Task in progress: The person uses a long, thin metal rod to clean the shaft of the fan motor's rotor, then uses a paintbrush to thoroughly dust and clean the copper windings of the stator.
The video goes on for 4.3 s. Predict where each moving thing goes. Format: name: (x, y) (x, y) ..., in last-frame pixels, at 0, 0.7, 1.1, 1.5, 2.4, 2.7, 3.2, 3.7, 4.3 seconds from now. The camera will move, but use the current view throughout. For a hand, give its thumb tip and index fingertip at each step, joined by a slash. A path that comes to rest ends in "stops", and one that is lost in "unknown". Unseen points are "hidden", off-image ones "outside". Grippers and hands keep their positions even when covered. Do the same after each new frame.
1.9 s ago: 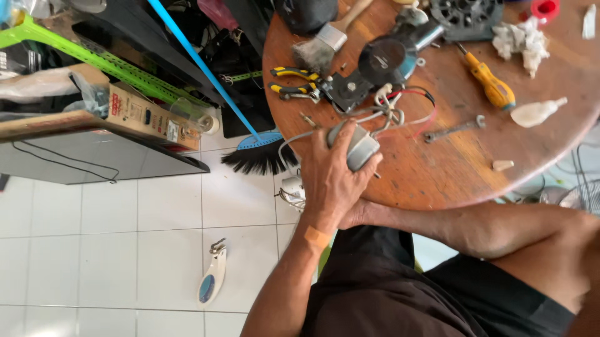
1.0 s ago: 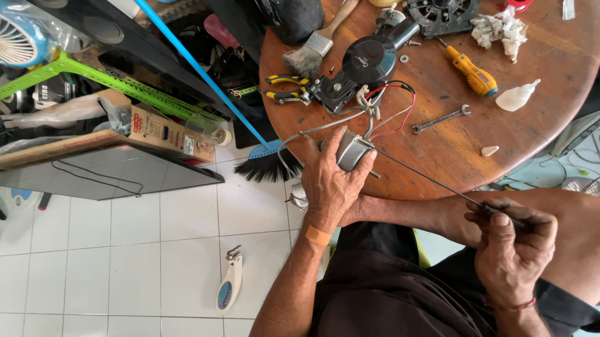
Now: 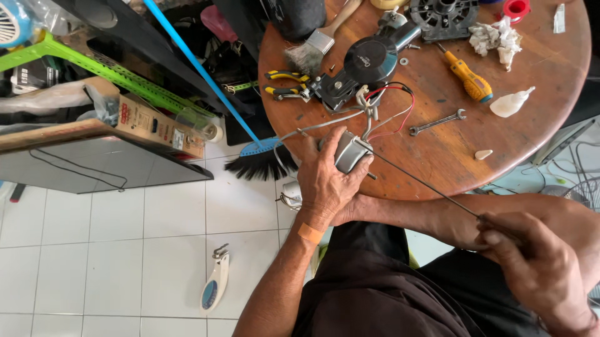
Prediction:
long thin screwdriver: (450, 199) (451, 196) (440, 196) (432, 164) (422, 158) (416, 158) (411, 158) (406, 137) (404, 118)
left hand: (370, 159)/(343, 126) (368, 160)/(341, 125) (370, 160)/(340, 125) (369, 158)/(338, 123) (329, 134)/(337, 132) (330, 135)/(338, 129) (329, 134)/(336, 128) (332, 137)/(336, 129) (345, 139)/(348, 130)
right hand: (491, 235)/(484, 218) (497, 225)/(481, 206) (476, 223)/(459, 197) (461, 179)/(460, 164) (457, 158)/(448, 168) (440, 159)/(433, 159) (426, 155)/(426, 162) (387, 155)/(384, 152) (373, 143)/(372, 141)

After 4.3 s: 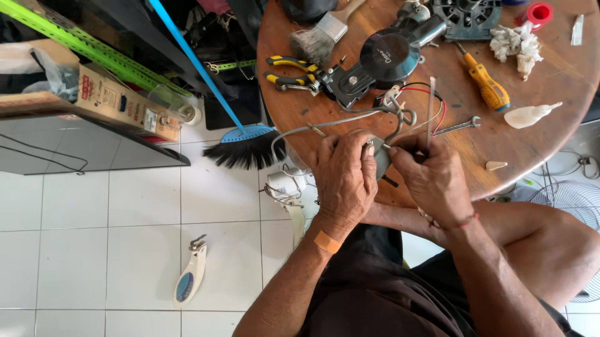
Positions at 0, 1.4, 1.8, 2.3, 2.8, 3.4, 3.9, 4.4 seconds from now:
long thin screwdriver: (430, 126) (452, 245) (468, 263) (457, 248) (471, 235) (464, 237) (501, 254) (464, 244)
small metal bolt: (387, 147) (436, 212) (439, 220) (441, 227) (442, 234) (438, 225) (432, 227) (434, 228)
left hand: (371, 146)/(374, 136) (434, 215)/(440, 207) (441, 223)/(445, 217) (437, 238)/(446, 229) (439, 238)/(448, 225) (440, 231)/(442, 224) (420, 228)/(423, 225) (424, 231)/(433, 225)
right hand: (393, 150)/(392, 148) (449, 219)/(448, 215) (453, 231)/(453, 217) (456, 227)/(452, 230) (457, 216)/(460, 239) (457, 213)/(451, 236) (439, 237)/(439, 225) (455, 224)/(442, 232)

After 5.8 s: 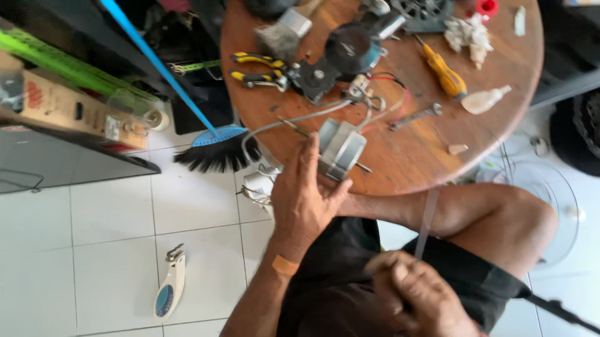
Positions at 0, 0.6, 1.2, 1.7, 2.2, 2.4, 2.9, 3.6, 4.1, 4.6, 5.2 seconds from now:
grey metal fan motor: (339, 149) (335, 146) (334, 145) (334, 144) (338, 148) (338, 144) (334, 150) (357, 150) (393, 146) (401, 152) (402, 152)
long thin screwdriver: (424, 234) (397, 224) (399, 214) (393, 212) (411, 203) (457, 132) (414, 69) (400, 86) stops
small steel wrench: (415, 117) (415, 117) (415, 117) (415, 117) (415, 117) (415, 117) (415, 117) (398, 161) (420, 171) (424, 172) (422, 175)
left hand: (348, 183)/(314, 136) (343, 173)/(309, 117) (343, 171)/(310, 118) (343, 175)/(307, 122) (348, 172)/(307, 125) (359, 173)/(306, 129) (294, 145)/(287, 140) (329, 138)/(324, 135) (390, 142)/(381, 129) (399, 148)/(410, 128) (395, 149)/(413, 131)
right hand: (402, 273)/(370, 275) (433, 265)/(424, 239) (434, 244)/(418, 223) (437, 242)/(437, 242) (463, 219)/(458, 203) (480, 186)/(468, 158) (413, 119)/(409, 107) (409, 169)/(402, 157) (422, 178)/(415, 167) (426, 180)/(423, 181) (424, 184)/(422, 188)

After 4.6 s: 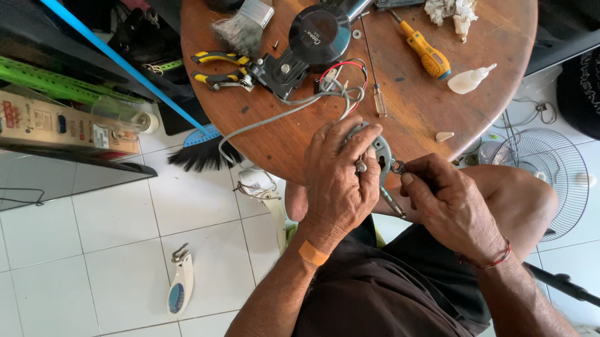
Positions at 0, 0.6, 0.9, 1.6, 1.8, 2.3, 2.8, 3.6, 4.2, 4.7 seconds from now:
grey metal fan motor: (369, 155) (371, 156) (371, 156) (367, 154) (366, 155) (370, 162) (335, 149) (307, 155) (296, 147) (285, 146)
long thin screwdriver: (374, 75) (374, 75) (374, 75) (374, 75) (374, 75) (374, 75) (374, 75) (369, 79) (408, 125) (388, 203)
small steel wrench: (402, 169) (400, 173) (398, 173) (412, 161) (397, 177) (395, 177) (403, 135) (390, 83) stops
left hand: (370, 148)/(380, 126) (366, 150)/(383, 129) (367, 154)/(384, 132) (359, 144)/(385, 128) (354, 144)/(377, 127) (360, 158)/(376, 135) (319, 140)/(333, 119) (269, 115)/(232, 102) (316, 171)/(268, 149) (300, 168)/(259, 153)
right hand: (407, 177)/(404, 177) (404, 182)/(403, 185) (403, 182)/(402, 183) (415, 177)/(414, 170) (399, 189)/(400, 192) (396, 187)/(401, 198) (412, 150)/(400, 142) (370, 109)/(386, 97) (437, 174)/(433, 162) (457, 224)/(444, 216)

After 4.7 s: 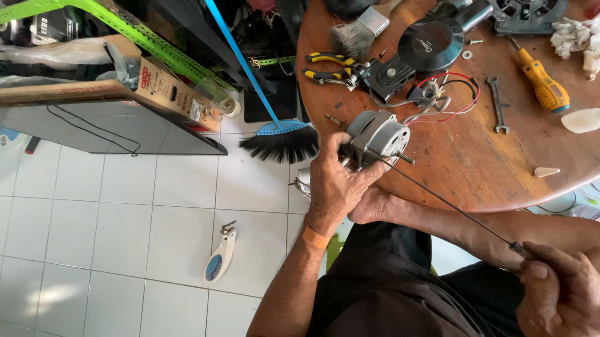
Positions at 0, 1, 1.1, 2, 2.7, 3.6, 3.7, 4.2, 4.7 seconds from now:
grey metal fan motor: (378, 139) (380, 139) (379, 137) (382, 140) (383, 140) (390, 136) stops
long thin screwdriver: (469, 217) (476, 219) (471, 221) (474, 230) (481, 216) (469, 192) (465, 193) (453, 206) (472, 198)
left hand: (386, 163)/(351, 141) (389, 168)/(353, 141) (389, 168)/(352, 140) (391, 168)/(355, 141) (395, 167)/(358, 145) (372, 165)/(366, 144) (362, 157)/(367, 142) (361, 152)/(370, 141) (360, 153)/(368, 143)
right hand: (544, 260)/(529, 249) (540, 259)/(528, 239) (523, 259)/(521, 247) (512, 275)/(492, 230) (528, 254)/(535, 241) (514, 218)/(500, 199) (512, 217)/(501, 201) (502, 246)/(484, 222) (512, 227)/(513, 209)

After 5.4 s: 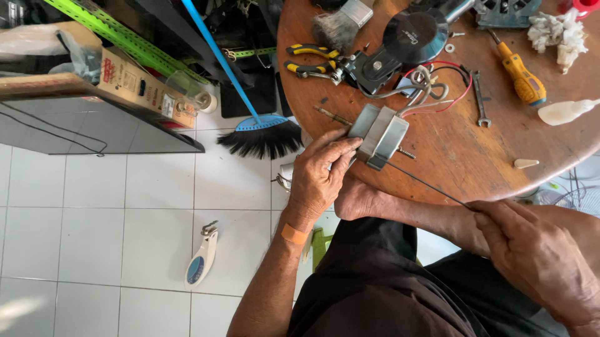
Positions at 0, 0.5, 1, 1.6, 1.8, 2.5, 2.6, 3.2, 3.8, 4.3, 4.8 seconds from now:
long thin screwdriver: (445, 194) (444, 193) (486, 189) (396, 183) (443, 197) (463, 239) (462, 235) (446, 236) (456, 231) (460, 249) (511, 76)
small metal bolt: hidden hidden hidden (378, 158) (410, 168) (427, 208) (429, 209) (433, 216) (432, 227) (430, 236) hidden
left hand: (350, 148)/(359, 138) (349, 148)/(358, 137) (359, 156)/(363, 145) (357, 153)/(360, 146) (357, 154)/(361, 146) (415, 208)/(419, 200) (416, 209)/(421, 202) (425, 221)/(423, 211) (428, 236)/(430, 230) (418, 240)/(423, 235) (351, 185)/(335, 155)
right hand: (481, 218)/(474, 201) (475, 207)/(473, 200) (440, 214)/(444, 201) (386, 163)/(390, 153) (413, 176)/(416, 169) (428, 209)/(435, 204) (430, 210)/(436, 205) (439, 218)/(437, 216) (452, 222)/(448, 239) (443, 232)/(444, 237) (481, 109)/(482, 123)

